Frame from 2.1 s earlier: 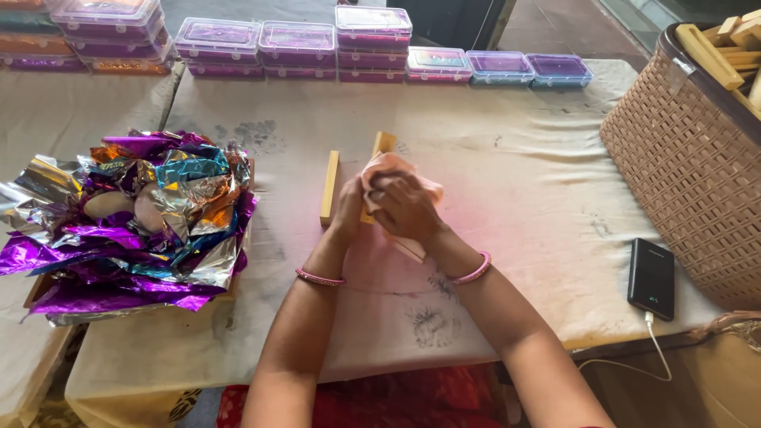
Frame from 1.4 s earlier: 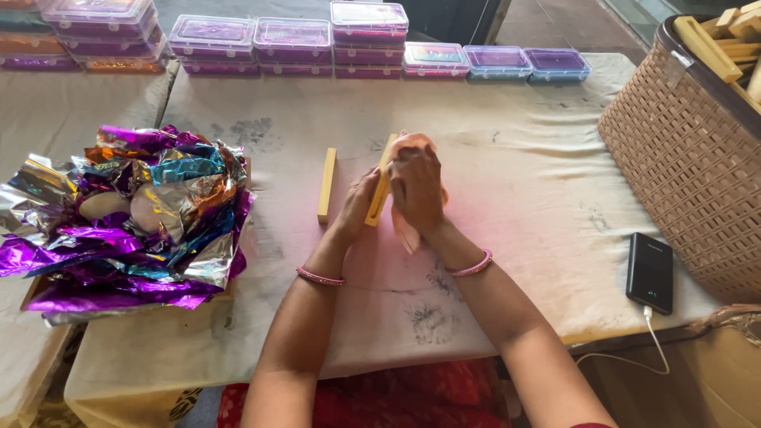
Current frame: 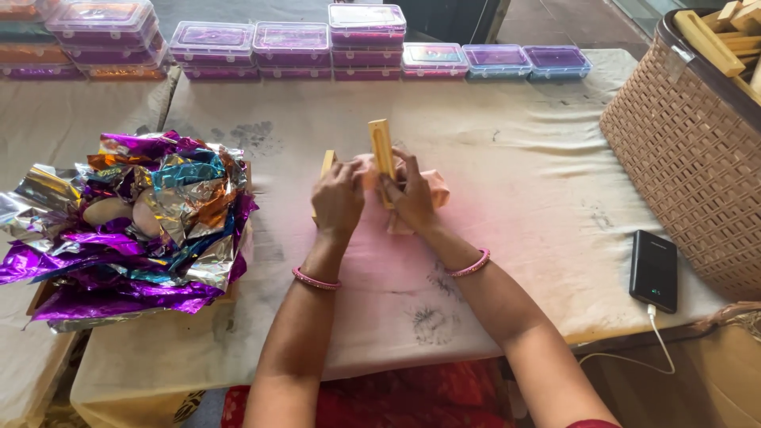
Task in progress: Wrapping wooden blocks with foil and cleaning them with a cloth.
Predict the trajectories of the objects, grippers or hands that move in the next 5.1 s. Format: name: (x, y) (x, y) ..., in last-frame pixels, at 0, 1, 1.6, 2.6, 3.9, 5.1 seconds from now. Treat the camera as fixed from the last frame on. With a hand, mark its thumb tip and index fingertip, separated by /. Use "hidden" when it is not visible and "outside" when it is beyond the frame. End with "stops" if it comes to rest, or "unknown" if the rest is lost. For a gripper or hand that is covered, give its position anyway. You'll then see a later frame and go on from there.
yellow wooden block: (383, 159) (348, 164) (371, 171) (392, 176) (375, 187) (389, 175)
yellow wooden block: (325, 181) (336, 168) (368, 178) (394, 184) (376, 195) (383, 178)
peach cloth: (419, 190) (419, 190) (419, 190) (374, 178) (397, 179) (391, 155)
left hand: (359, 174)/(353, 155) (335, 163)/(337, 149) (359, 196)/(332, 144) (370, 201)/(358, 163) (382, 205)/(358, 147) (381, 177)/(386, 162)
right hand: (381, 178)/(392, 149) (357, 194)/(357, 165) (391, 191)/(385, 175) (371, 195)/(367, 188) (381, 185)/(383, 162) (399, 165)/(402, 151)

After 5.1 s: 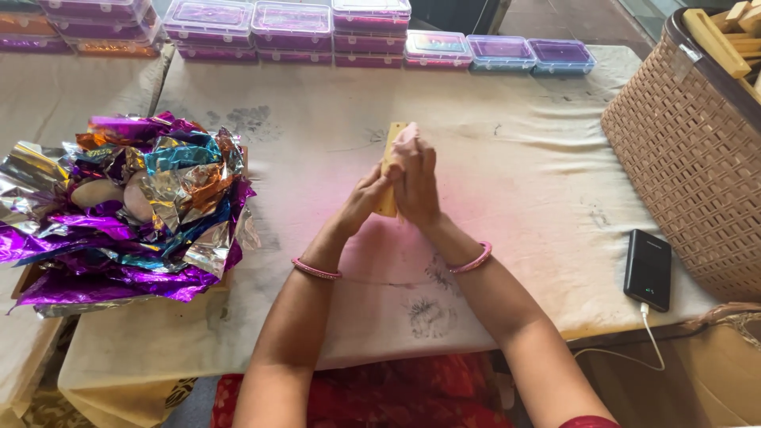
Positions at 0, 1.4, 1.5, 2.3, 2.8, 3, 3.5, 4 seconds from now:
yellow wooden block: (391, 169) (363, 159) (381, 167) (374, 164) (378, 173) (376, 173) (374, 172) (391, 167)
yellow wooden block: (385, 171) (355, 159) (373, 167) (374, 175) (378, 181) (377, 182) (374, 181) (393, 177)
peach cloth: (407, 149) (374, 153) (398, 147) (405, 183) (376, 169) (409, 175) (396, 184) (371, 172)
left hand: (383, 170)/(388, 155) (349, 158)/(361, 150) (369, 164)/(373, 150) (364, 177)/(338, 143) (363, 191)/(340, 142) (371, 197)/(341, 141) (367, 195)/(340, 137) (367, 192)/(341, 136)
right hand: (403, 159)/(407, 144) (361, 191)/(365, 146) (376, 168)/(388, 131) (416, 171)/(413, 159) (370, 212)/(357, 165) (385, 170)/(400, 145) (371, 181)/(377, 158) (352, 205)/(353, 168)

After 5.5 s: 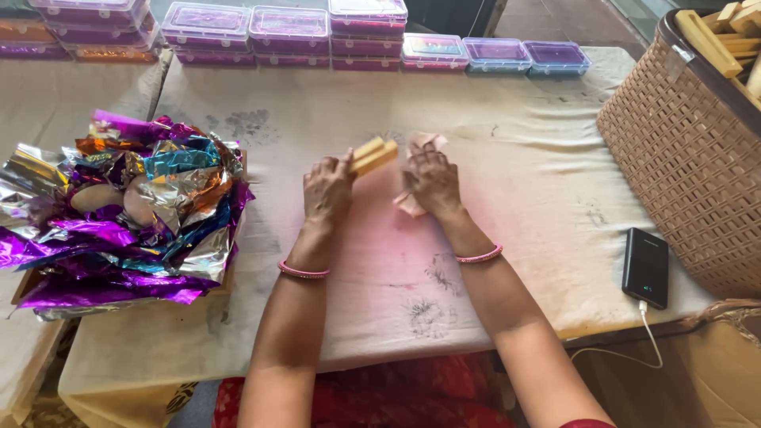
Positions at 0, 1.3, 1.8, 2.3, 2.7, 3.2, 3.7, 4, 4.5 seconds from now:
yellow wooden block: (361, 152) (409, 158) (385, 168) (352, 182) stops
yellow wooden block: (370, 162) (417, 166) (390, 177) (356, 191) stops
peach cloth: (421, 170) (451, 152) (454, 160) stops
purple and silver foil sheet: hidden hidden hidden hidden hidden hidden hidden (206, 201) (234, 178)
left hand: (357, 172)/(351, 148) (397, 183)/(399, 160) (369, 179)/(369, 160) (265, 175)/(258, 146) (108, 189)/(103, 171) (150, 203)/(146, 181) (155, 203)/(162, 190) (160, 202)/(161, 193) (159, 197)/(157, 198)
right hand: (403, 170)/(412, 148) (451, 140)/(452, 137) (374, 180)/(375, 157) (380, 171)/(385, 150) (258, 221)/(249, 211) (200, 212)/(185, 208) (226, 220)/(221, 217) (229, 214)/(224, 210) (291, 181)/(285, 185)

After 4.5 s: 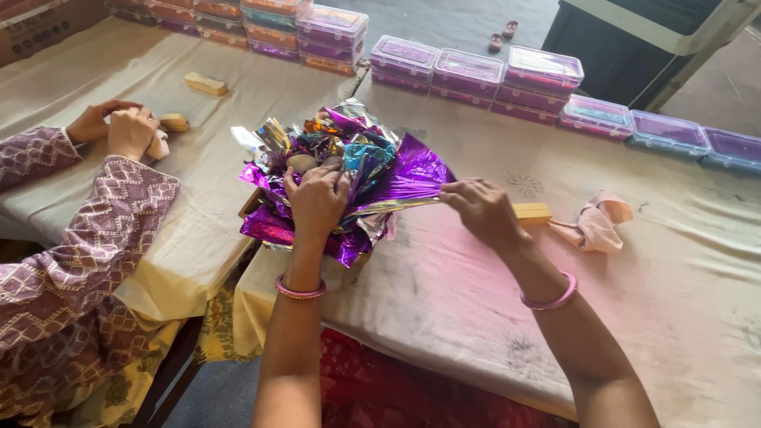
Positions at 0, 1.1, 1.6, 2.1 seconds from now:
yellow wooden block: (523, 208) hidden (653, 174) (521, 203)
yellow wooden block: (524, 218) hidden (640, 180) (515, 210)
purple and silver foil sheet: (404, 178) (556, 187) (518, 197) (500, 221)
left hand: (344, 177)/(340, 177) (556, 192)/(566, 191) (500, 191)/(507, 195) (488, 210)/(479, 179)
right hand: (448, 194)/(442, 197) (537, 229)/(537, 216) (621, 205)/(655, 191) (533, 228)/(539, 200)

